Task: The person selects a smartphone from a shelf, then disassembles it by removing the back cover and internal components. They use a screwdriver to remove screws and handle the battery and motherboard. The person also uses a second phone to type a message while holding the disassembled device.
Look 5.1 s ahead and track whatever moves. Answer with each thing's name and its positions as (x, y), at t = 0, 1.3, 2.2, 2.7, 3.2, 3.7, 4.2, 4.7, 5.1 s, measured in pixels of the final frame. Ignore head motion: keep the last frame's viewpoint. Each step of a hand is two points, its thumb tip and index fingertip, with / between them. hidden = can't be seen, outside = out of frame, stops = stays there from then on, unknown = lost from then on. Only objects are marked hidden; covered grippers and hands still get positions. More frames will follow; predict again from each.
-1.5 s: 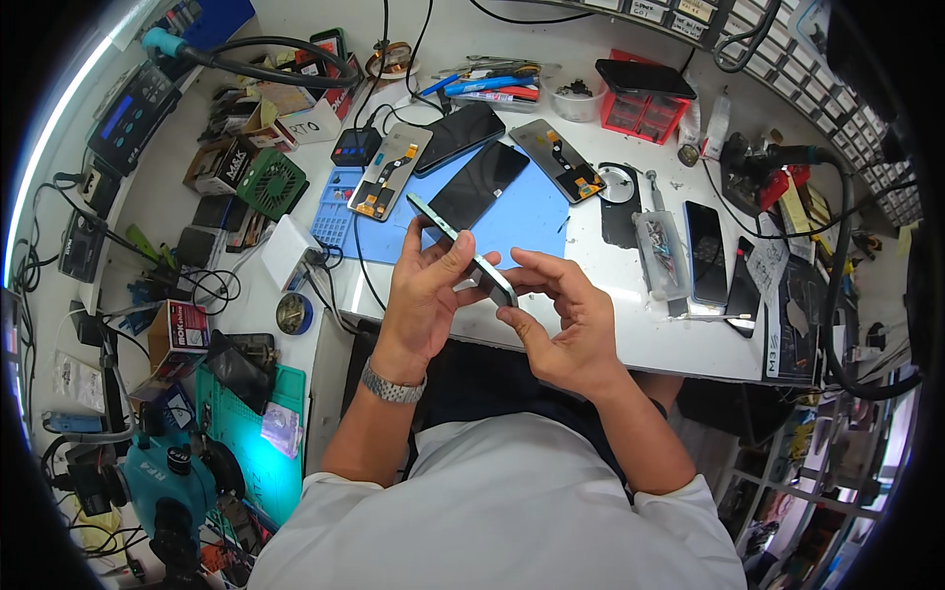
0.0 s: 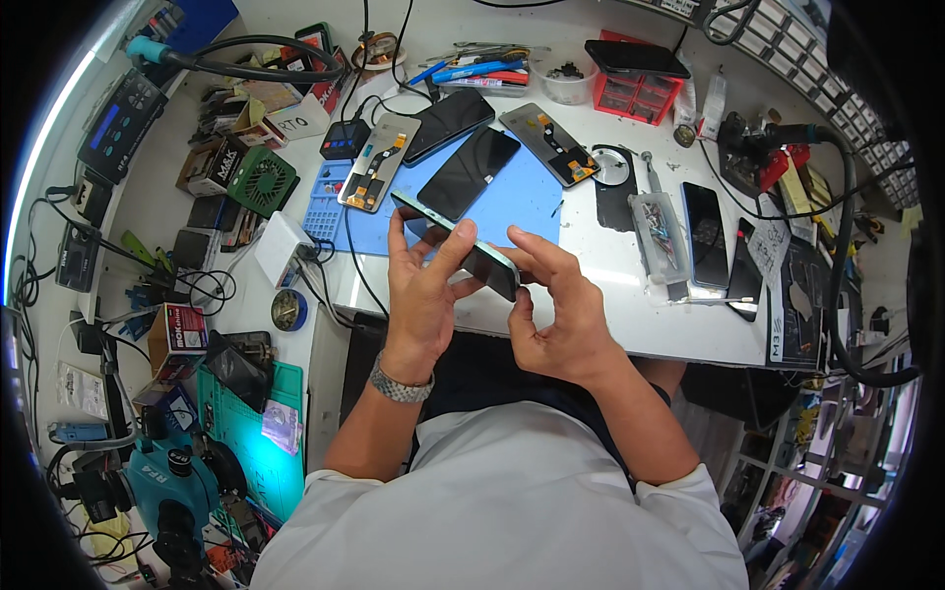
opened smartphone body with exposed battery: (452, 248) (454, 262) (450, 249) (453, 248) (440, 256) (442, 268) (430, 276) (431, 271) (460, 255)
light green and black phone midframe: (456, 240) (459, 254) (462, 241) (467, 242) (455, 250) (449, 268) (462, 262) (473, 261) (498, 237)
left hand: (466, 225)/(428, 203) (492, 266)/(413, 204) (515, 286)/(391, 186) (517, 289)/(399, 191) (480, 289)/(427, 200) (451, 250)/(453, 217) (373, 231)/(433, 204) (427, 240)/(449, 211) (435, 210)/(469, 201)
right hand: (524, 297)/(512, 234) (523, 297)/(505, 252) (509, 275)/(480, 234) (513, 274)/(488, 226) (496, 251)/(484, 206) (479, 263)/(481, 239) (496, 255)/(495, 238) (504, 254)/(505, 235) (522, 224)/(525, 201)

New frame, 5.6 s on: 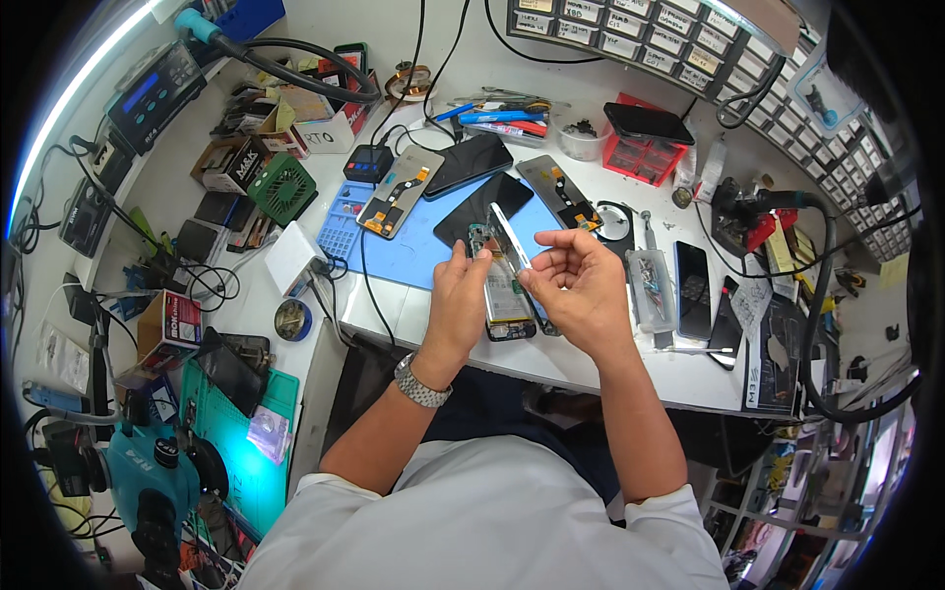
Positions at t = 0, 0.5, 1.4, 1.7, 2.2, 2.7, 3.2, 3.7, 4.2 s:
opened smartphone body with exposed battery: (499, 286) (479, 254) stops
light green and black phone midframe: (521, 268) (474, 287) (468, 306) (470, 299) (476, 303) (444, 297) (431, 300) (434, 297) (448, 291)
left hand: (479, 252)/(469, 243) (450, 292)/(458, 280) (451, 305)/(454, 298) (451, 300)/(451, 290) (447, 302)/(446, 293) (420, 288)/(410, 273) (410, 291)/(400, 275) (412, 305)/(406, 279) (432, 297)/(428, 273)
right hand: (520, 276)/(535, 242) (473, 309)/(481, 278) (477, 310)/(466, 282) (476, 302)/(458, 276) (487, 257)/(481, 244) (501, 250)/(498, 240) (474, 289)/(476, 283) (474, 282)/(475, 272) (449, 280)/(452, 284)

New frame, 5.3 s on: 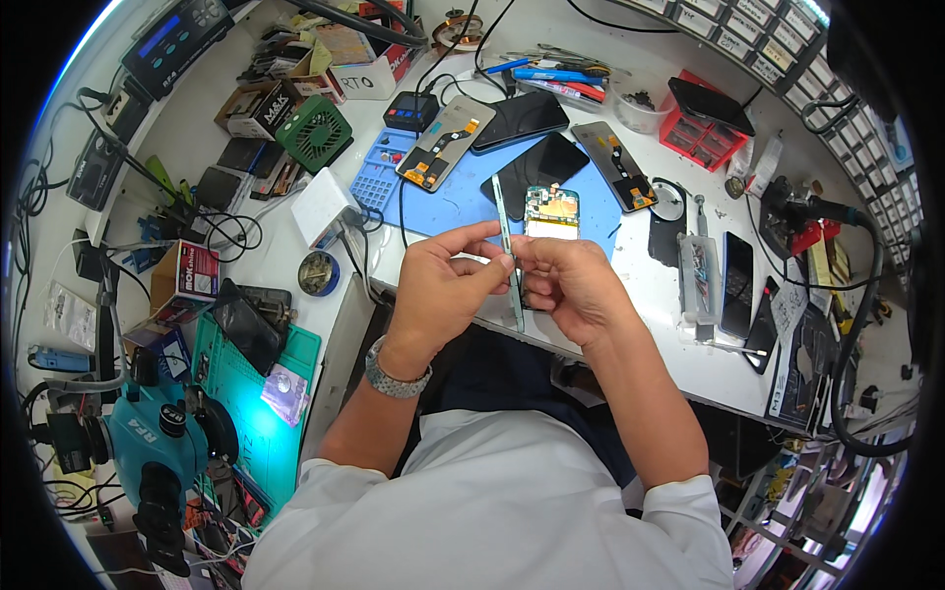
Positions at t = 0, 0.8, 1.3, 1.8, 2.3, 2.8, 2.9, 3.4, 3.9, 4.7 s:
light green and black phone midframe: (509, 252) (516, 255) (520, 253) (535, 252) (536, 251) (532, 253) stops
left hand: (507, 264)/(500, 229) (517, 265)/(508, 228) (525, 261)/(516, 227) (541, 260)/(533, 227) (539, 257)/(537, 236) (527, 251)/(507, 224) (527, 251)/(502, 223) (523, 254)/(495, 225) (520, 257)/(491, 223) (534, 267)/(520, 232)
right hand: (516, 241)/(517, 249) (519, 252)/(519, 252) (535, 250)/(527, 248) (547, 248)/(541, 249) (544, 247)/(541, 248) (540, 247)/(538, 246) (539, 248)/(536, 248) (537, 251)/(532, 247) (526, 256)/(523, 254) (532, 245)/(528, 252)

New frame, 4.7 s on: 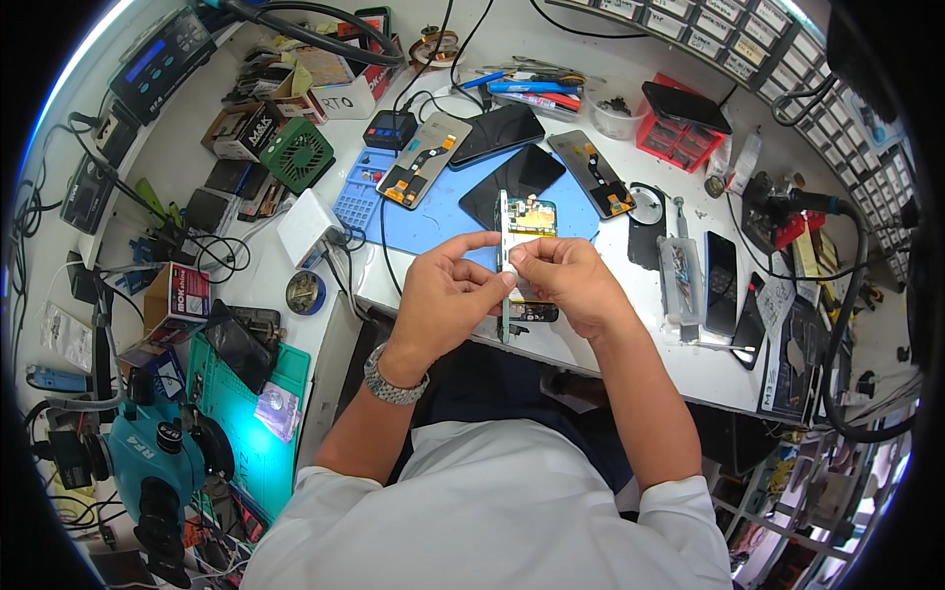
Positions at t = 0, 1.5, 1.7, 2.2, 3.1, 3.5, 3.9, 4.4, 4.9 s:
opened smartphone body with exposed battery: (533, 254) (533, 254) (533, 254) (533, 254) (533, 254) (533, 254) (536, 260) (537, 258) (515, 286)
light green and black phone midframe: (505, 265) (511, 265) (508, 265) (509, 264) (533, 259) (530, 258) (530, 259) (520, 257) (494, 283)
left hand: (512, 278)/(498, 245) (523, 283)/(509, 245) (521, 280)/(506, 244) (520, 277)/(508, 242) (502, 263)/(477, 243) (507, 268)/(490, 252) (520, 260)/(499, 257) (511, 240)/(518, 243) (459, 235)/(510, 242)
right hand: (510, 257)/(507, 264) (522, 252)/(523, 260) (521, 252)/(520, 260) (511, 253)/(511, 266) (555, 251)/(555, 262) (558, 252)/(563, 262) (555, 251)/(561, 264) (542, 256)/(543, 263) (523, 274)/(524, 279)

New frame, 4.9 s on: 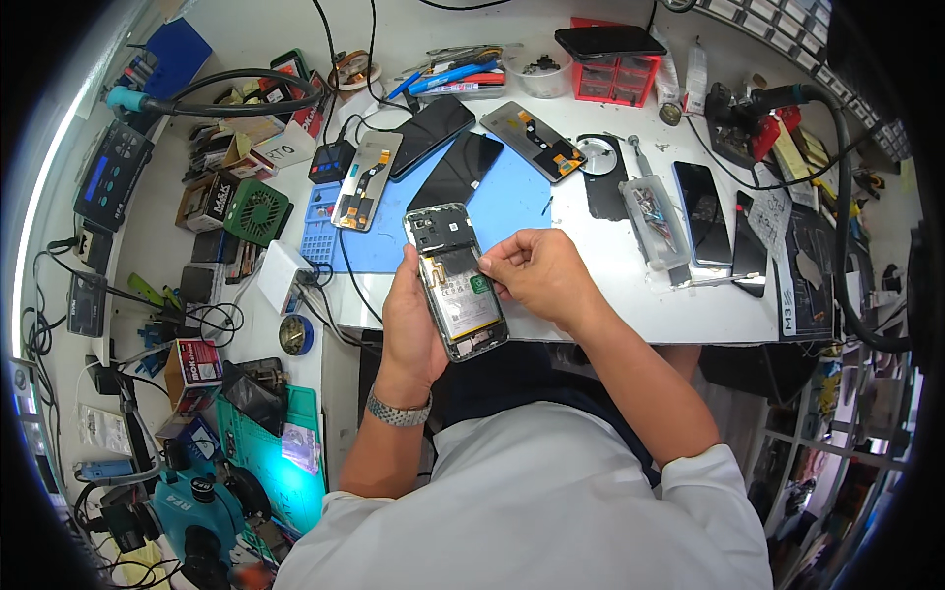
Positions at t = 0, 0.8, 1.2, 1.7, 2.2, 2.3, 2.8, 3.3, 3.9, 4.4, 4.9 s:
opened smartphone body with exposed battery: (456, 282) (450, 275) (446, 279) (449, 279) (461, 277) (473, 273) (459, 276) (439, 286) (397, 336) (349, 368) (326, 377)
light green and black phone midframe: (456, 280) (453, 271) (457, 273) (452, 275) (442, 277) (452, 274) (457, 277) (471, 273) (432, 303) (360, 355) (334, 362)
working black smartphone: (253, 398) (253, 398) (253, 398) (253, 398) (253, 398) (253, 398) (253, 398) (253, 398) (253, 398) (238, 382) (229, 386)
left hand: (406, 245)/(458, 236) (404, 241)/(460, 239) (402, 236)/(453, 235) (413, 242)/(459, 241) (395, 243)/(450, 235) (399, 238)/(457, 232) (418, 244)/(471, 244) (439, 240)/(490, 245) (402, 315)/(443, 291) (327, 351)/(375, 339) (315, 403)/(334, 359)
right hand: (485, 262)/(490, 267) (463, 348)/(491, 278) (469, 335)/(491, 280) (460, 347)/(491, 283) (452, 354)/(485, 278) (471, 337)/(499, 270) (609, 135)/(614, 132) (472, 142)/(478, 126) (283, 390)/(272, 363) (273, 411)/(259, 365) (256, 406)/(245, 356)

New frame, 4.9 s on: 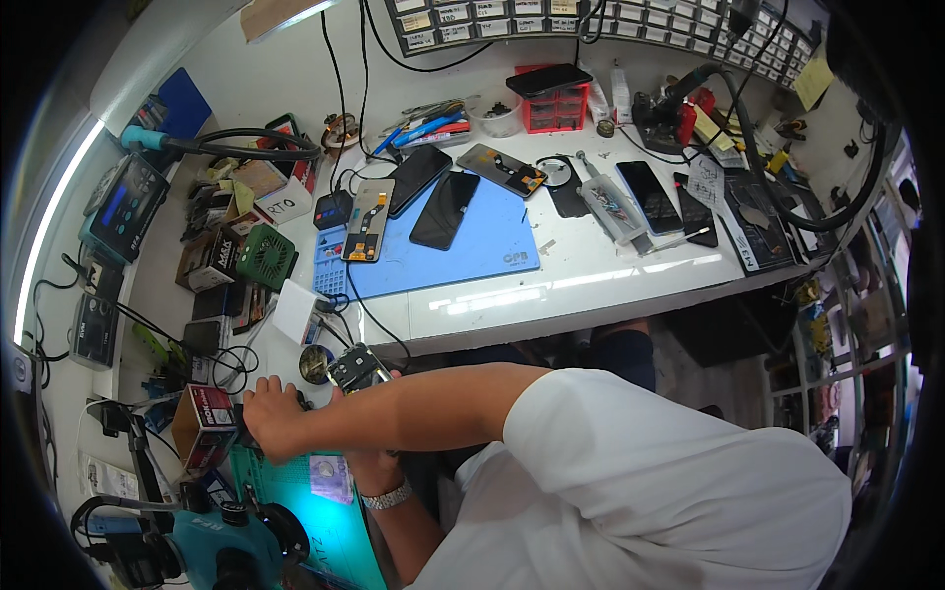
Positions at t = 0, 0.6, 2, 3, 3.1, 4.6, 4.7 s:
opened smartphone body with exposed battery: (362, 379) (418, 363) (449, 330) (449, 336) (450, 336) (438, 345) (438, 345)
light green and black phone midframe: (362, 378) (418, 361) (449, 328) (449, 335) (450, 335) (438, 343) (438, 343)
working black smartphone: (248, 425) (484, 203) (552, 206) (553, 215) (554, 214) (589, 111) (588, 111)
left hand: (347, 417)/(359, 378) (369, 346)/(418, 321) (406, 304)/(451, 286) (406, 312)/(451, 292) (406, 311)/(452, 291) (391, 319)/(441, 307) (391, 320)/(441, 308)
right hand: (278, 445)/(262, 394) (473, 263)/(502, 206) (564, 266)/(570, 209) (562, 278)/(569, 217) (563, 278)/(569, 217) (560, 139)/(607, 122) (560, 140)/(606, 122)

